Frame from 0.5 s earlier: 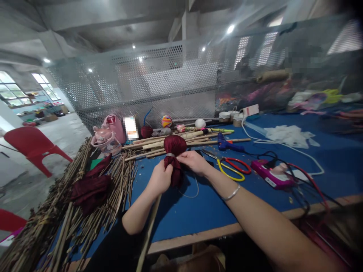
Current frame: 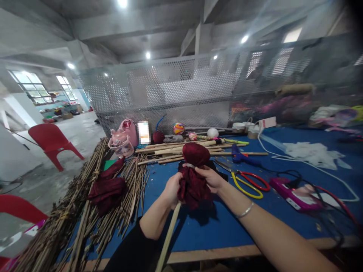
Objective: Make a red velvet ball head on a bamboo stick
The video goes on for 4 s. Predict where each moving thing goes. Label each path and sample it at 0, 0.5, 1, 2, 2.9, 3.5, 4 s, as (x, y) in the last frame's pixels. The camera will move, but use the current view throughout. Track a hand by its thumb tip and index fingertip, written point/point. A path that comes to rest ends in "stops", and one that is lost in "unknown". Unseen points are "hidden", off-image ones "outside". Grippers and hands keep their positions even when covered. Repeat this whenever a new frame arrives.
red velvet ball head on bamboo stick: (192, 172) (190, 165) (183, 173) (181, 173) (184, 170) (190, 195) (196, 191)
left hand: (188, 175)/(190, 178) (195, 163)/(190, 161) (189, 179)/(184, 177) (188, 177)/(184, 186) (191, 177)/(181, 164) (187, 198)/(190, 199) unknown
right hand: (192, 169)/(189, 170) (186, 168)/(191, 178) (192, 169)/(194, 175) (187, 169)/(188, 172) (183, 173)/(188, 182) (197, 190)/(200, 192) (198, 189)/(200, 191)

